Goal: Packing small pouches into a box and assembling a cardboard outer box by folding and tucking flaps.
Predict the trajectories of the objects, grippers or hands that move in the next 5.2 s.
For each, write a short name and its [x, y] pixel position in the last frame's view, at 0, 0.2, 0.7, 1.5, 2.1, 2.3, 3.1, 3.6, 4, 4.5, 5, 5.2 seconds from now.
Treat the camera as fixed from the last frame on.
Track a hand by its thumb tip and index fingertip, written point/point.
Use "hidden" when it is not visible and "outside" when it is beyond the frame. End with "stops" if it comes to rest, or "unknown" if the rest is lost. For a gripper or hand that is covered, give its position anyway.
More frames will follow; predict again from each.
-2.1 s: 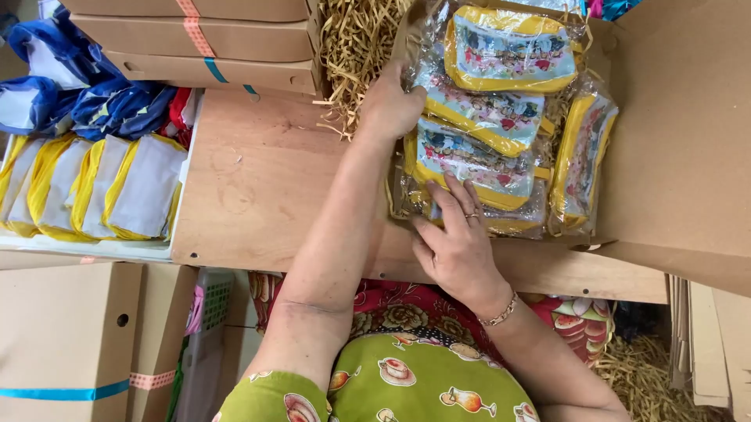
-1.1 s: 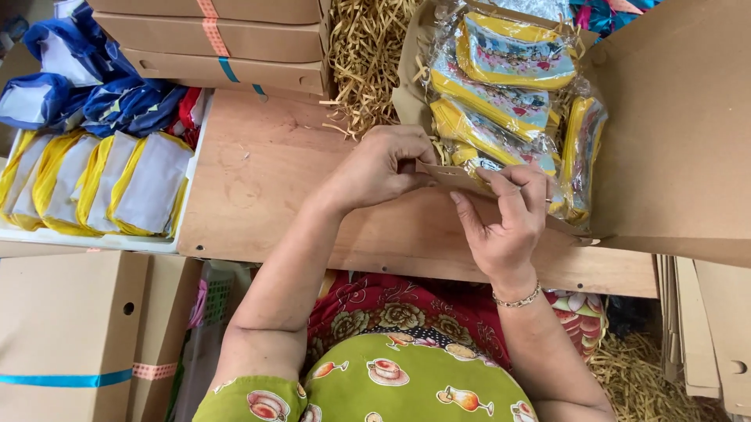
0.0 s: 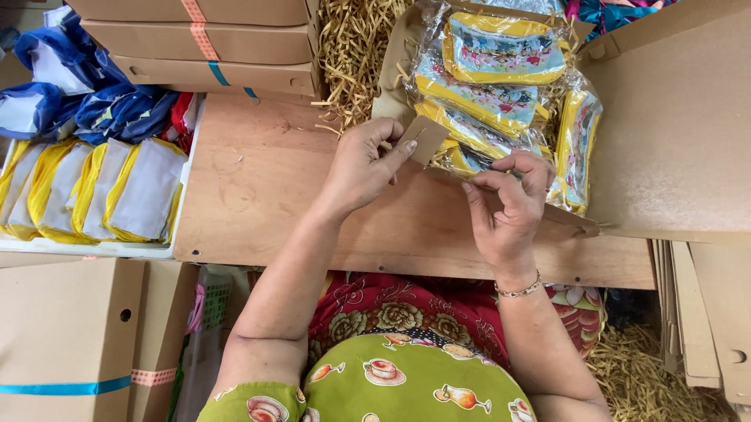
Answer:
left hand: [410, 146]/[409, 151] [416, 155]/[414, 154] [430, 161]/[430, 162] [448, 178]/[444, 178] [434, 186]/[430, 182] [432, 183]/[425, 183] [425, 182]/[433, 186] [431, 180]/[435, 186] [425, 180]/[430, 185] [424, 188]/[431, 189] stops
right hand: [467, 177]/[478, 183] [455, 181]/[463, 186] [451, 182]/[458, 186] [443, 191]/[449, 196] [439, 190]/[437, 194] [441, 191]/[434, 199] [437, 190]/[429, 189] [433, 186]/[427, 192] [430, 189]/[424, 191] [439, 189]/[433, 197] [432, 189]/[429, 200] [429, 188]/[426, 196]

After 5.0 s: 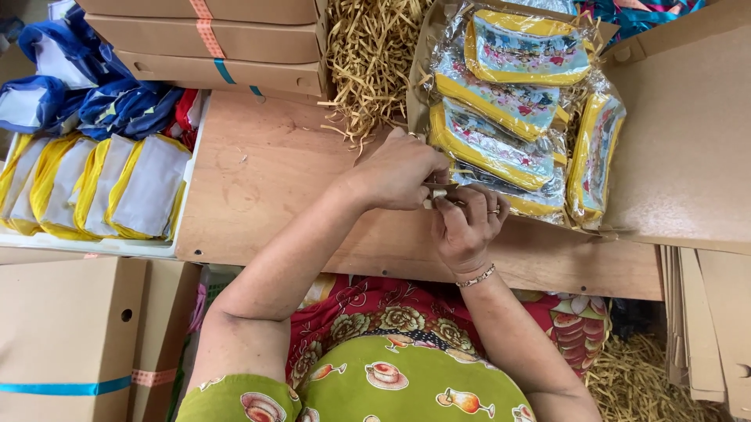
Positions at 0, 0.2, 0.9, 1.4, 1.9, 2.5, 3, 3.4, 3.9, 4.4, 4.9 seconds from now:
brown cardboard box with hinged lid: [556, 125] [557, 125] [557, 126] [558, 128] [557, 128] [559, 134] [564, 134] [563, 129] [566, 139] [555, 141] [556, 142]
yellow printed pouch in clear plastic: [596, 156] [596, 156] [596, 156] [596, 156] [596, 156] [596, 156] [601, 154] [598, 150] [615, 152] [601, 150] [605, 166]
left hand: [427, 194]/[438, 190] [428, 191]/[440, 191] [422, 195]/[440, 193] [426, 202]/[433, 193] [418, 199]/[425, 189] [420, 212]/[417, 204] [416, 111]/[395, 95] [425, 111]/[415, 115] [459, 120]/[411, 93] [458, 139]/[406, 93] [447, 140]/[399, 98]
right hand: [439, 193]/[437, 204] [436, 192]/[433, 200] [441, 195]/[438, 199] [446, 188]/[448, 198] [449, 186]/[444, 194] [471, 202]/[475, 196] [553, 194]/[603, 173] [563, 187]/[572, 179] [617, 196]/[605, 190] [542, 183]/[561, 178] [616, 244]/[594, 266]

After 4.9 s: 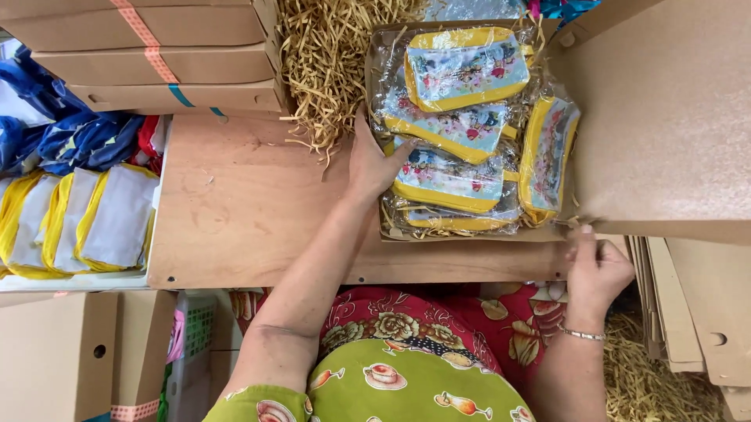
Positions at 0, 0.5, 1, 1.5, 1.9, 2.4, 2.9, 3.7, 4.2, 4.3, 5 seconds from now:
brown cardboard box with hinged lid: [516, 135] [515, 137] [510, 133] [503, 155] [455, 184] [445, 179] [436, 180] stops
left hand: [412, 142]/[361, 106] [363, 108]/[351, 114] [364, 181]/[365, 170] [361, 241]/[374, 219] [343, 298]/[352, 263] [305, 318]/[304, 241] [331, 139]/[331, 165] [302, 142]/[309, 155] [369, 129]/[364, 148] [397, 147]/[385, 155] [293, 138]/[302, 141]
right hand: [586, 227]/[568, 251] [590, 230]/[612, 216] [638, 181]/[656, 167] [643, 131]/[668, 111] [564, 132]/[577, 112] [526, 141]/[544, 122] [524, 151]/[533, 140] [528, 149]/[533, 139] [527, 148]/[531, 138] [526, 149]/[530, 140] [526, 154]/[525, 153]

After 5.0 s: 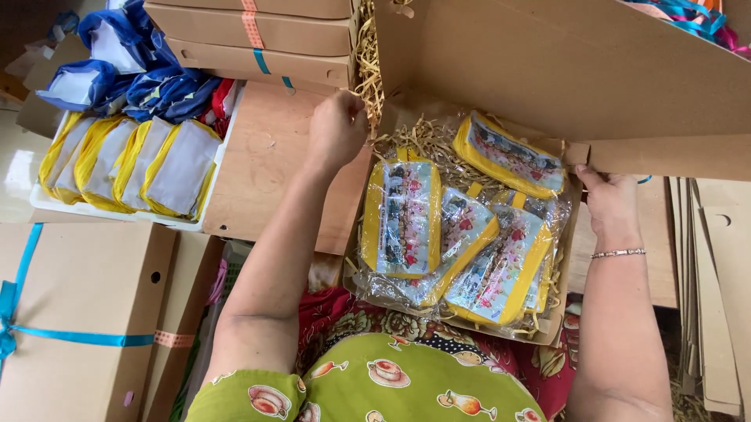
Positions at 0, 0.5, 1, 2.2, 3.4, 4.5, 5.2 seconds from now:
brown cardboard box with hinged lid: [481, 176] [482, 178] [479, 187] [466, 233] [456, 234] [463, 239] [470, 242]
left hand: [354, 116]/[362, 119] [379, 143]/[387, 128] [332, 72]/[353, 77] [420, 178]/[391, 143] [396, 107]/[370, 88] [401, 98]/[385, 86] [394, 119]/[367, 83]
right hand: [577, 166]/[576, 165] [573, 166]/[575, 158] [590, 191]/[593, 186] [558, 220]/[576, 193] [551, 187]/[565, 170] [564, 205]/[589, 170] [576, 214]/[595, 189]

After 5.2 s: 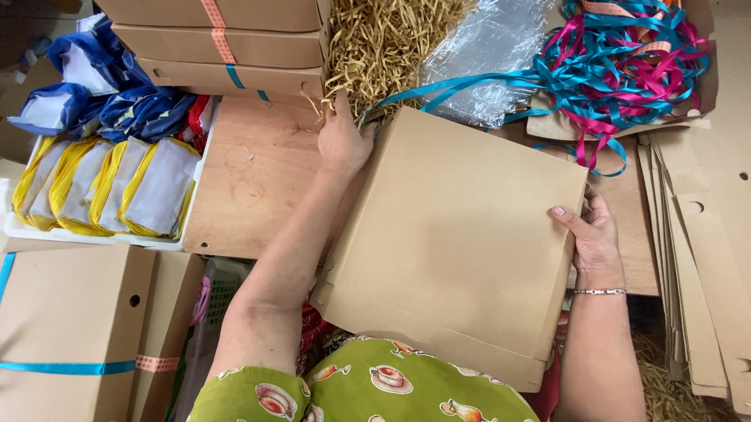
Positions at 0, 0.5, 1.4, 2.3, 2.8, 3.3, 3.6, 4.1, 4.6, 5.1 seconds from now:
brown cardboard box with hinged lid: [455, 244] [439, 240] [446, 237] [453, 223] [485, 189] [497, 192] [466, 202] [458, 202] [447, 195] [462, 199]
left hand: [372, 126]/[343, 92] [342, 124]/[291, 80] [367, 155]/[364, 162] [376, 150]/[384, 168] [346, 101]/[372, 87] [353, 142]/[374, 89] [358, 204]/[366, 136] [372, 219]/[372, 203] [370, 229]/[374, 214] [396, 262]/[389, 230]
right hand: [555, 210]/[573, 185] [528, 184]/[545, 160] [533, 181]/[527, 188] [540, 198]/[531, 199] [586, 182]/[567, 178] [604, 219]/[582, 195] [576, 237]/[569, 202] [519, 225]/[532, 194] [363, 275]/[357, 203] [366, 193]/[352, 179]

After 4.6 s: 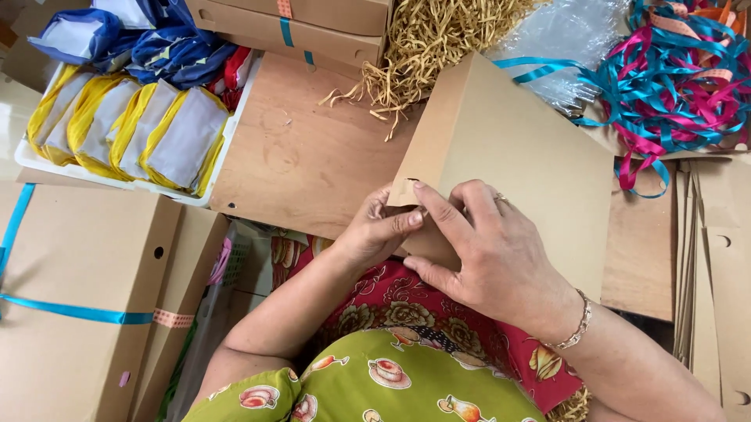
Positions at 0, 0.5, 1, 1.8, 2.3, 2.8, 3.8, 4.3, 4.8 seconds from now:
brown cardboard box with hinged lid: [510, 193] [515, 199] [500, 200] [531, 190] [567, 199] [561, 206] [563, 211] stops
left hand: [421, 217]/[424, 201] [437, 253]/[434, 220] [399, 239]/[406, 213] [444, 207]/[448, 201] [468, 194]/[472, 193] [466, 175]/[468, 185] [463, 165]/[457, 174] [470, 153]/[473, 166] [464, 152]/[465, 163]
right hand: [407, 262]/[417, 188] [413, 178]/[397, 161] [405, 174]/[400, 172] [436, 232]/[462, 197] [476, 241]/[514, 217] [507, 202]/[517, 177] [476, 147]/[489, 155] [466, 146]/[484, 157] [464, 149]/[476, 161]

